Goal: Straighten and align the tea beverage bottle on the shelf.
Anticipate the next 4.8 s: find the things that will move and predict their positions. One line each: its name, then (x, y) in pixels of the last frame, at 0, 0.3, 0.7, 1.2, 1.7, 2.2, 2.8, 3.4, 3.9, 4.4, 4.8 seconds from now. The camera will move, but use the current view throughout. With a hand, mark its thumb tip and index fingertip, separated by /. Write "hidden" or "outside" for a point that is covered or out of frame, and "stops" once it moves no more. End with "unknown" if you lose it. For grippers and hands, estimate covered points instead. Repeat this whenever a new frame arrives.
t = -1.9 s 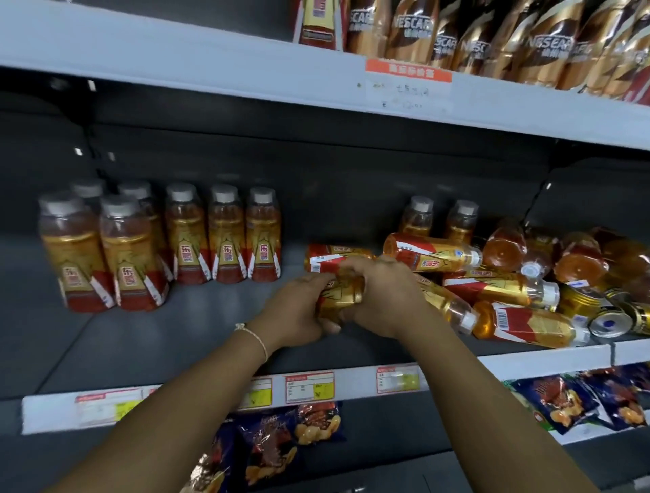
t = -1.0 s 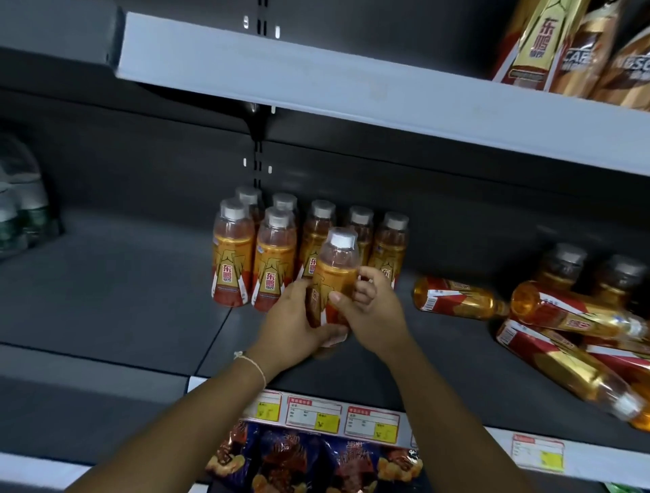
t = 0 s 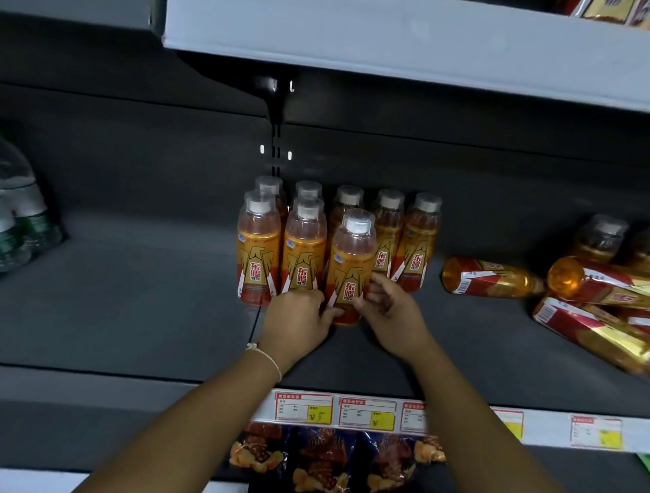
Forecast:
amber drink bottle with gold and red label: (604, 284) (604, 284) (604, 284) (604, 284) (604, 284) (604, 284) (595, 281) (530, 281) (435, 278) (402, 274) (391, 268)
left hand: (340, 307)/(316, 314) (336, 297)/(315, 307) (335, 295)/(317, 303) (335, 297)/(320, 303) (427, 287)/(421, 287) (586, 291)/(583, 263) (616, 304)/(588, 265) (535, 318)/(517, 288) (404, 314)/(409, 293) (382, 322)/(382, 289) (372, 325)/(369, 286)
right hand: (358, 304)/(361, 279) (351, 299)/(361, 269) (349, 294)/(360, 270) (349, 293)/(359, 274) (448, 281)/(449, 271) (635, 297)/(636, 287) (642, 312)/(630, 298) (550, 300)/(551, 279) (428, 299)/(444, 274) (393, 301)/(411, 270) (386, 312)/(397, 272)

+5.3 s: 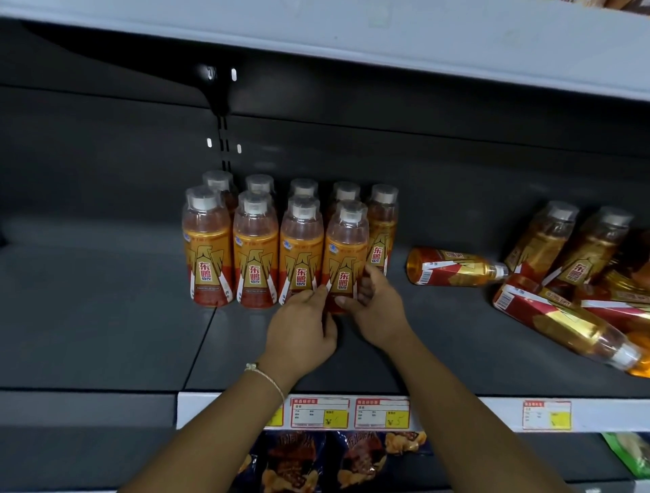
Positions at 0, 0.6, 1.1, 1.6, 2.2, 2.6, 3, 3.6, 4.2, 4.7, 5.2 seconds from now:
amber drink bottle with gold and red label: (564, 322) (564, 322) (564, 322) (564, 322) (579, 316) (559, 320) (507, 311) (452, 279) (405, 268) (386, 259) (386, 258)
left hand: (327, 317)/(326, 284) (329, 314)/(326, 278) (358, 309)/(360, 292) (523, 310)/(529, 276) (550, 323)/(558, 285) (523, 333)/(522, 275) (492, 350)/(483, 290) (461, 338)/(423, 284) (391, 305)/(369, 310) (369, 296)/(354, 304) (370, 295)/(355, 305)
right hand: (338, 302)/(357, 264) (338, 301)/(350, 265) (376, 289)/(385, 259) (550, 303)/(559, 270) (553, 328)/(560, 292) (555, 331)/(559, 279) (530, 316)/(500, 267) (441, 310)/(445, 290) (403, 296)/(403, 272) (384, 302)/(385, 276) (386, 301)/(386, 275)

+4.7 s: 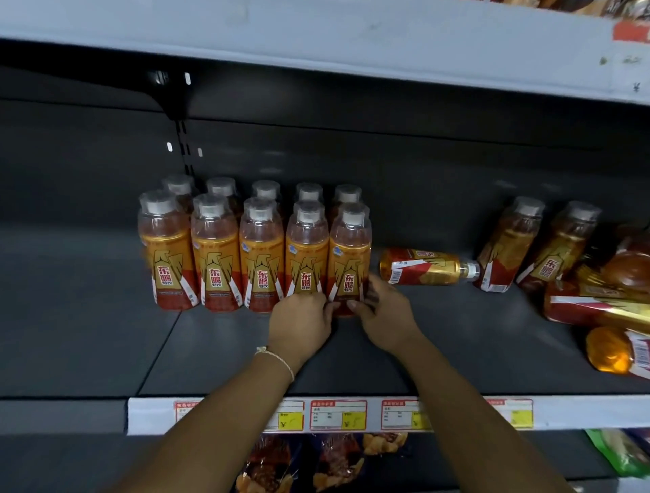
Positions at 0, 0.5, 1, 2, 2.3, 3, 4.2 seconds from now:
amber drink bottle with gold and red label: (427, 268) (427, 268) (427, 268) (427, 268) (427, 268) (427, 267) (444, 297)
left hand: (334, 297)/(321, 305) (336, 296)/(322, 306) (344, 301)/(338, 310) (316, 289)/(299, 304) (317, 293)/(302, 308) (403, 291)/(407, 277) (433, 353)/(395, 299)
right hand: (351, 302)/(352, 277) (353, 302)/(353, 276) (361, 294)/(367, 275) (323, 297)/(353, 271) (328, 303)/(353, 272) (421, 281)/(421, 240) (440, 321)/(426, 301)

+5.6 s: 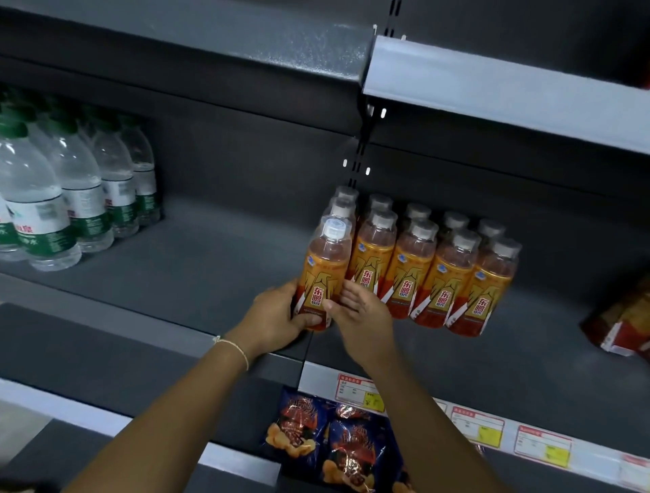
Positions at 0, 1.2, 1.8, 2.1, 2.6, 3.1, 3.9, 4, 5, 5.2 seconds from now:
amber drink bottle with gold and red label: outside outside outside outside outside outside outside outside (518, 298) (461, 302)
left hand: (321, 317)/(314, 284) (325, 311)/(298, 260) (462, 303)/(466, 293) (581, 334)/(591, 313) outside outside outside outside (523, 325)/(503, 287) (461, 327)/(446, 286)
right hand: (326, 304)/(336, 281) (327, 306)/(339, 283) (487, 303)/(482, 294) (642, 343)/(638, 331) outside outside outside outside (493, 350)/(506, 317) (437, 354)/(449, 319)

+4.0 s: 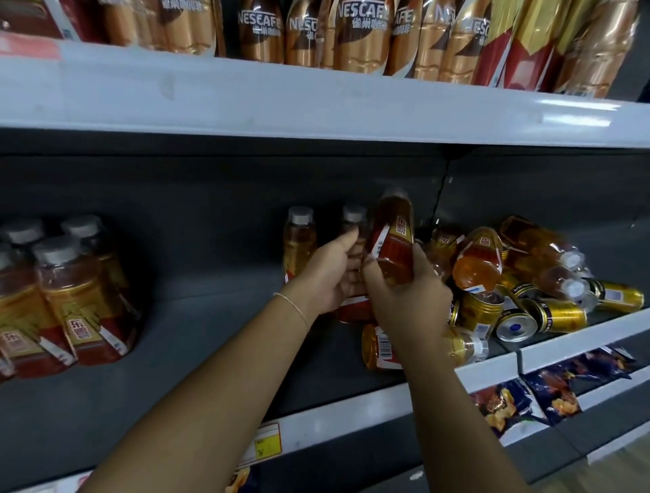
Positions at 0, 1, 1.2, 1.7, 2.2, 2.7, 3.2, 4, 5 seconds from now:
amber drink bottle with gold and red label: (391, 239) (25, 323) outside outside outside outside outside outside outside
amber drink bottle with gold and red label: (354, 308) (354, 308) (354, 308) (354, 308) (354, 308) (354, 308) (354, 308) (354, 308) (401, 306)
left hand: (360, 230)/(380, 252) outside/(6, 314) outside outside outside outside outside (26, 360)/(50, 330) (392, 314)/(394, 288)
right hand: (371, 259)/(389, 257) outside/(14, 353) outside outside outside outside outside (99, 357)/(114, 324) (429, 306)/(440, 292)

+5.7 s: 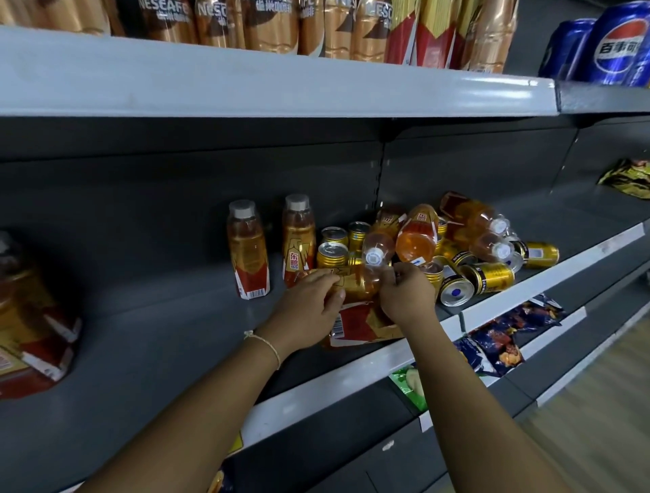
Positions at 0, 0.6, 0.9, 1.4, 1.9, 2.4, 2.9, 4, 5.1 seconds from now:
amber drink bottle with gold and red label: (355, 284) (274, 276) (188, 312) outside outside outside outside outside outside
left hand: (343, 288)/(339, 270) (284, 305)/(268, 269) (217, 334)/(202, 301) (28, 406)/(15, 356) outside outside outside outside (208, 302)/(203, 281)
right hand: (388, 266)/(391, 267) (286, 236)/(299, 223) (190, 249)/(215, 228) (74, 410)/(90, 338) outside outside outside (71, 354)/(91, 323) (236, 276)/(256, 261)

